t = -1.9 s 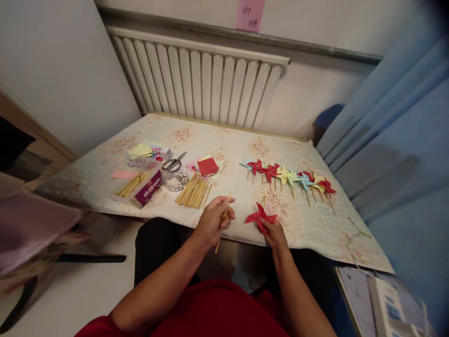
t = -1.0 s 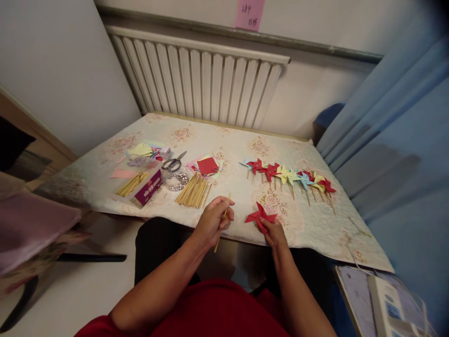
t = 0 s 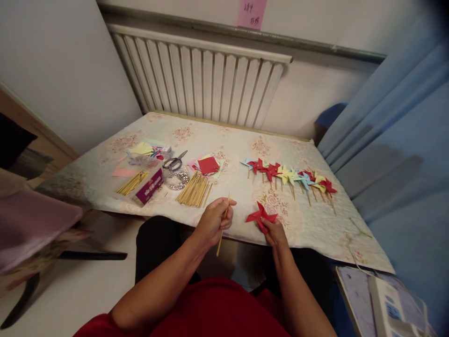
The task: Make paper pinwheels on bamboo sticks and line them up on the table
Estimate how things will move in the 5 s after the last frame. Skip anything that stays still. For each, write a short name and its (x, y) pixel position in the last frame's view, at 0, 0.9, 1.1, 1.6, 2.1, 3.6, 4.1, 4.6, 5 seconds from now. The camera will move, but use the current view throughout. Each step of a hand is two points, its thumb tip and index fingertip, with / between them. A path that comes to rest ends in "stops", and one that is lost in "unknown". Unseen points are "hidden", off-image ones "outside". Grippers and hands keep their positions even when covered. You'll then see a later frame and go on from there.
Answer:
red paper pinwheel: (262, 216) (261, 217) (261, 217) (261, 216) (261, 216) (261, 217) (258, 217) (227, 223) (228, 217)
left hand: (232, 200)/(234, 204) (230, 200)/(232, 206) (230, 201)/(233, 205) (232, 202)/(234, 202) (232, 203)/(235, 203) (229, 203)/(232, 204) (231, 205)/(230, 209) (234, 210)/(229, 214) (233, 216)/(229, 213)
right hand: (261, 219)/(263, 215) (261, 219)/(263, 215) (260, 219)/(263, 214) (261, 219)/(263, 214) (261, 219)/(263, 214) (261, 219)/(264, 214) (257, 219)/(262, 216) (241, 219)/(237, 223) (241, 213)/(235, 216)

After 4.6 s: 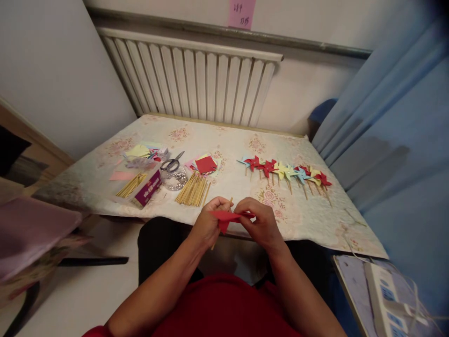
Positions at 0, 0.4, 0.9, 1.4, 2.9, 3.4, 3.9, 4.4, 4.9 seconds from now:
red paper pinwheel: (226, 218) (227, 213) (226, 212) (226, 212) (232, 212) stops
left hand: (232, 205)/(228, 210) (231, 212)/(227, 209) (231, 213)/(228, 209) (228, 216)/(227, 210) (231, 209)/(228, 214) (234, 211)/(231, 214) (231, 214)/(227, 215) stops
right hand: (239, 214)/(236, 217) (239, 208)/(234, 211) (237, 209)/(232, 210) (238, 208)/(232, 211) (232, 211)/(236, 210) (233, 210)/(239, 205) (232, 210)/(235, 205) stops

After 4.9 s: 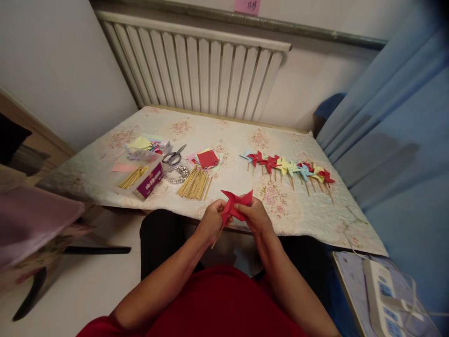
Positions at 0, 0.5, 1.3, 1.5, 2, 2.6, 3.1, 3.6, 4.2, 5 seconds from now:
red paper pinwheel: (236, 204) (236, 205) (236, 206) (236, 206) (230, 199) (230, 197) (233, 198) (236, 201) stops
left hand: (234, 210)/(229, 212) (233, 213)/(230, 212) (234, 214)/(230, 212) (233, 215)/(231, 214) (229, 210)/(227, 210) (230, 214)/(226, 209) (232, 214)/(228, 210) (235, 217)/(230, 214) stops

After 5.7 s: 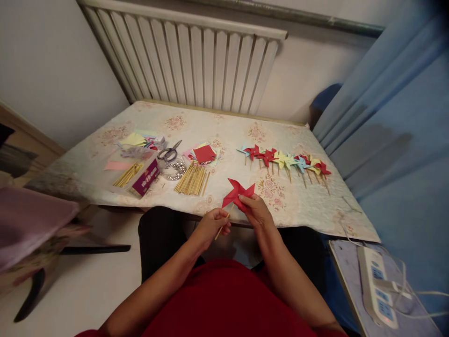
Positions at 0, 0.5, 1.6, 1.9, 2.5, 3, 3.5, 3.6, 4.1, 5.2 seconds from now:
red paper pinwheel: (239, 194) (230, 189) (233, 191) (233, 191) (234, 191) (232, 191) (232, 191) (232, 191) (227, 190) (222, 192)
left hand: (231, 220)/(227, 217) (228, 214)/(223, 214) (228, 215)/(224, 216) (228, 215)/(224, 216) (227, 215)/(223, 216) (226, 215)/(223, 215) (227, 214)/(221, 215) (228, 214)/(221, 216) (222, 208)/(218, 209) (224, 208)/(218, 210)
right hand: (238, 196)/(240, 193) (237, 201)/(235, 203) (237, 200)/(238, 204) (238, 200)/(239, 204) (238, 200)/(240, 203) (246, 194)/(243, 199) (224, 211)/(225, 215) (224, 212)/(225, 215) (227, 211)/(227, 213) (224, 216)/(224, 217)

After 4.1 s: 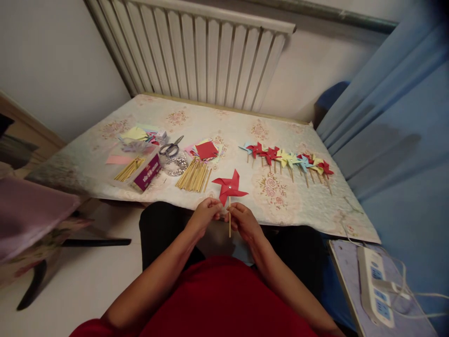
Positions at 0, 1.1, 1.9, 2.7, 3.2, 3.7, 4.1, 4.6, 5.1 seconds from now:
red paper pinwheel: (229, 187) (225, 188) (224, 188) (224, 180) (264, 174) (307, 172) (322, 169) (323, 166) (322, 164)
bamboo stick: (230, 216) (228, 217) (227, 217) (229, 203) (266, 194) (307, 192) (320, 188) (319, 184) (319, 182)
left hand: (224, 205)/(220, 206) (226, 204)/(220, 207) (228, 203)/(222, 208) (232, 193)/(226, 199) (234, 192)/(231, 195) (231, 190)/(229, 191) stops
right hand: (229, 208)/(229, 210) (226, 213)/(225, 214) (225, 211)/(225, 214) (230, 215)/(231, 214) (265, 204)/(265, 205) (309, 199)/(304, 200) (320, 196)/(315, 196) (320, 190)/(317, 190) (320, 186)/(317, 188)

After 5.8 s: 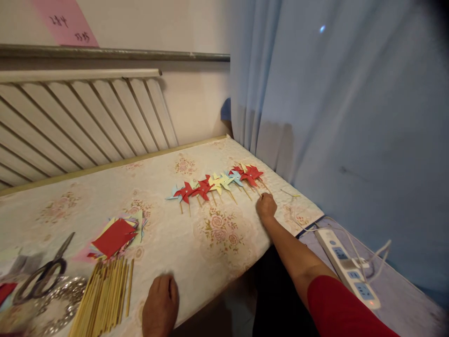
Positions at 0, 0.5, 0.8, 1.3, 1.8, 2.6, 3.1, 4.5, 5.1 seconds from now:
red paper pinwheel: (252, 175) (266, 170) (260, 170) (256, 175) (256, 176) (255, 175) (253, 174) (244, 179) (244, 180)
bamboo stick: (258, 191) (271, 187) (266, 186) (265, 189) (266, 192) (264, 190) (261, 190) (255, 193) (256, 196)
right hand: (263, 197)/(262, 197) (274, 194)/(272, 193) (271, 192)/(270, 192) (270, 193)/(269, 193) (270, 201)/(270, 198) (268, 196)/(269, 198) (267, 197)/(265, 199) (262, 199)/(262, 200) (262, 209)/(263, 208)

